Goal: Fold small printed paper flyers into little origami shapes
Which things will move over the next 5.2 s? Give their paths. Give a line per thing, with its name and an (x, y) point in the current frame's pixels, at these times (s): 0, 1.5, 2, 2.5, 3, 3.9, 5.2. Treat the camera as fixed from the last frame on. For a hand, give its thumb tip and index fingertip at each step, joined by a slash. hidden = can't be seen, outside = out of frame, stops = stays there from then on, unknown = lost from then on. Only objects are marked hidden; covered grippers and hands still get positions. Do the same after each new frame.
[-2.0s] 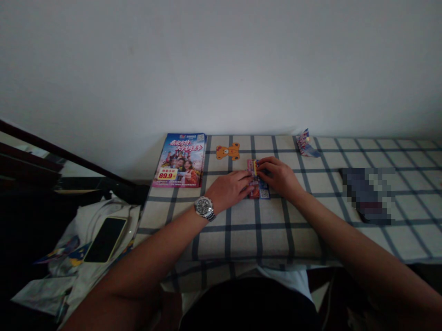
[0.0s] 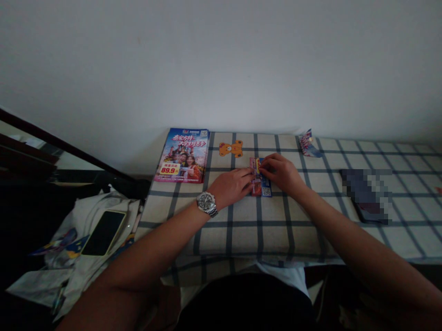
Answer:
right hand: (262, 169)/(261, 170) (260, 191)/(257, 179) (261, 195)/(258, 178) (261, 195)/(256, 177) (260, 194)/(254, 177) (266, 181)/(261, 178) (261, 191)/(259, 179)

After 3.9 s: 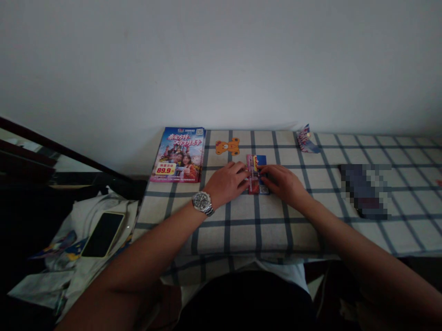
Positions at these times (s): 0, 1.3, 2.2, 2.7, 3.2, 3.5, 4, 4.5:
right hand: (264, 179)/(259, 176) (260, 189)/(257, 177) (259, 171)/(259, 171) (259, 156)/(258, 160) (259, 153)/(258, 156) (259, 158)/(255, 156) (256, 163)/(251, 158) (257, 162)/(252, 157)

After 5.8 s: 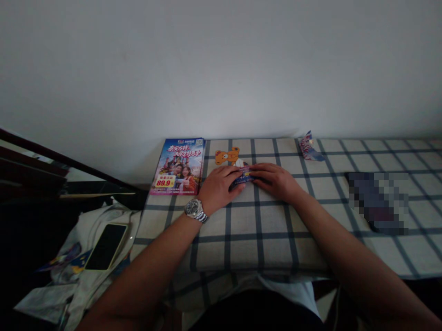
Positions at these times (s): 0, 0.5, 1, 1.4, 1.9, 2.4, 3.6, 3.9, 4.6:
left hand: (244, 185)/(245, 174) (236, 184)/(238, 177) (235, 180)/(236, 177) (236, 176)/(235, 172) (235, 174)/(233, 166) (240, 181)/(243, 171) (240, 182)/(241, 166) (240, 183)/(243, 170) (241, 184)/(244, 179)
right hand: (255, 181)/(249, 176) (259, 179)/(251, 177) (260, 178)/(255, 176) (265, 173)/(262, 171) (262, 171)/(263, 167) (259, 174)/(257, 166) (256, 177)/(254, 163) (254, 178)/(253, 165) (253, 181)/(251, 176)

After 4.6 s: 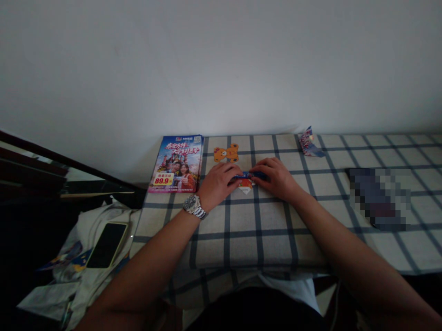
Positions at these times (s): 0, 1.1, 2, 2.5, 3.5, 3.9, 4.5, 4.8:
left hand: (241, 181)/(243, 177) (239, 180)/(244, 174) (244, 186)/(253, 180) (244, 188)/(250, 182) (243, 189)/(251, 184) (242, 192)/(249, 189) (245, 191)/(249, 186) (249, 189)/(249, 184)

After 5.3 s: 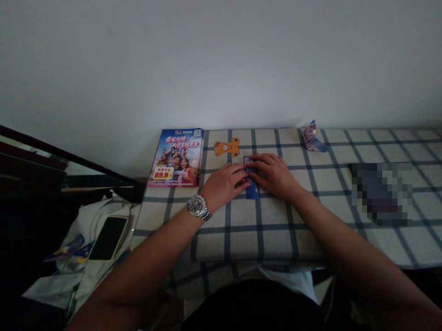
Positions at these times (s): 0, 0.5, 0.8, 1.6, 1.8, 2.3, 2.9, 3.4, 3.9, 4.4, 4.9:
right hand: (252, 174)/(247, 167) (252, 175)/(247, 167) (252, 175)/(247, 167) (252, 175)/(247, 167) (252, 174)/(248, 166) (252, 174)/(247, 167) (257, 167)/(255, 165) (256, 168)/(255, 168) (256, 161)/(254, 162) (256, 154)/(254, 156) (256, 166)/(255, 166)

